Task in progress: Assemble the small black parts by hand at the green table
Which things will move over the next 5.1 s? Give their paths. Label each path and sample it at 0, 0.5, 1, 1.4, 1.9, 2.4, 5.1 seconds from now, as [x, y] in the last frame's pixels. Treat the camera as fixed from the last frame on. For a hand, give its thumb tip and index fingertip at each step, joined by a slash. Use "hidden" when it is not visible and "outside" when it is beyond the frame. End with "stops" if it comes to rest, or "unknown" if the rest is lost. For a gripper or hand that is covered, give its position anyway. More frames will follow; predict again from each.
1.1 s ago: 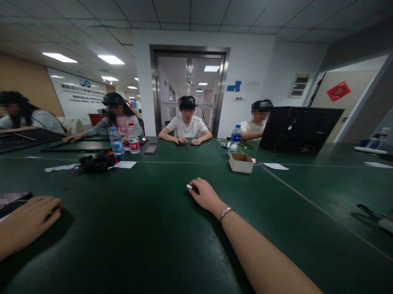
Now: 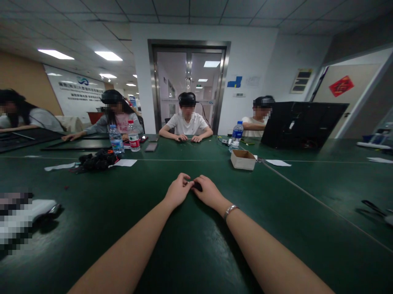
left hand: [192, 183]/[190, 181] [192, 180]/[192, 185] [191, 181]/[191, 185] [190, 178]/[188, 187] [187, 175]/[185, 188] [184, 174]/[184, 188] [214, 185]/[222, 177]

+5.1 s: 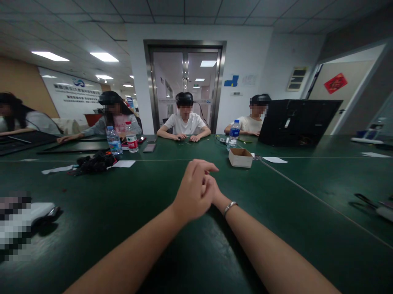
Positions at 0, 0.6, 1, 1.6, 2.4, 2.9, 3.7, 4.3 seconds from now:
left hand: [211, 182]/[219, 175] [185, 180]/[188, 179] [184, 178]/[188, 182] [186, 182]/[187, 177] [185, 179]/[187, 182] [184, 176]/[185, 185] [183, 174]/[184, 175] [185, 176]/[184, 189]

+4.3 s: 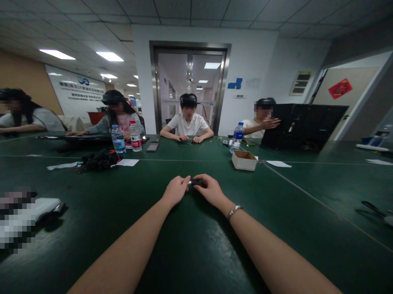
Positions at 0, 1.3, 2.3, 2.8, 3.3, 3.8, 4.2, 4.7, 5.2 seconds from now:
black bundled cable with silver plug: [196, 182] [198, 182] [195, 187] [300, 200] [307, 203] hidden hidden hidden hidden
left hand: [190, 177]/[188, 190] [190, 180]/[190, 183] [192, 181]/[190, 186] [77, 204]/[81, 199] [99, 206]/[104, 201] [184, 188]/[186, 183] [197, 189]/[201, 187] stops
right hand: [196, 187]/[194, 180] [196, 186]/[194, 179] [195, 189]/[193, 190] [291, 199]/[293, 199] [296, 200]/[300, 200] [300, 196]/[303, 203] [295, 197]/[297, 200] stops

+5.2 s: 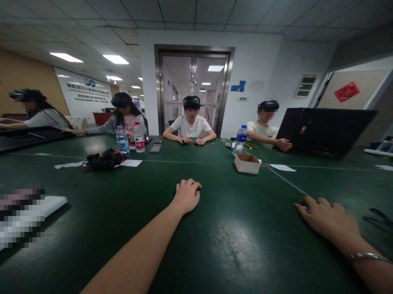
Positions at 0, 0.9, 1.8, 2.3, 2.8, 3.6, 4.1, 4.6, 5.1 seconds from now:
black bundled cable with silver plug: hidden hidden [192, 181] [197, 182] stops
left hand: [200, 191]/[203, 189] [195, 190]/[200, 189] [189, 178]/[193, 176] [196, 179]/[194, 176] [191, 174]/[189, 175] [196, 178]/[193, 179] [196, 177]/[192, 180] stops
right hand: [300, 201]/[303, 205] [292, 200]/[295, 200] [191, 187]/[189, 190] [192, 189]/[194, 187] [199, 189]/[200, 183] [199, 188]/[197, 182] stops

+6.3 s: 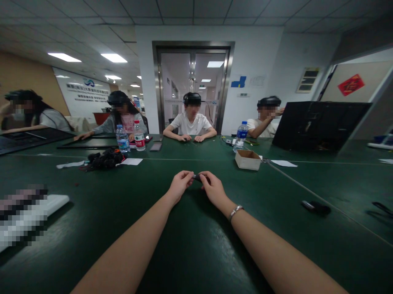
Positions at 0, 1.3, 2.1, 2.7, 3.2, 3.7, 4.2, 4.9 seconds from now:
left hand: [194, 172]/[193, 174] [198, 176]/[194, 181] [197, 178]/[195, 180] [193, 173]/[191, 183] [194, 173]/[194, 178] [196, 176]/[195, 182] [196, 179]/[196, 187] [195, 179]/[195, 175]

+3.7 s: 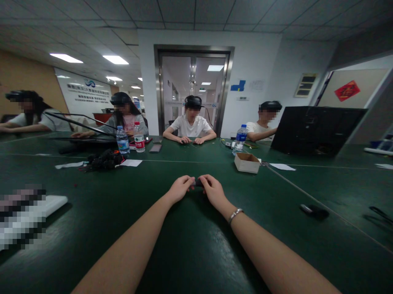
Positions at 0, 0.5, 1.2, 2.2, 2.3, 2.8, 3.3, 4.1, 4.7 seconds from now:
left hand: [196, 178]/[194, 184] [196, 181]/[195, 189] [195, 180]/[194, 177] [197, 186]/[197, 179] [198, 185]/[197, 181] [197, 180]/[195, 183] [196, 180]/[195, 187] [195, 178]/[195, 186] [194, 177]/[194, 182]

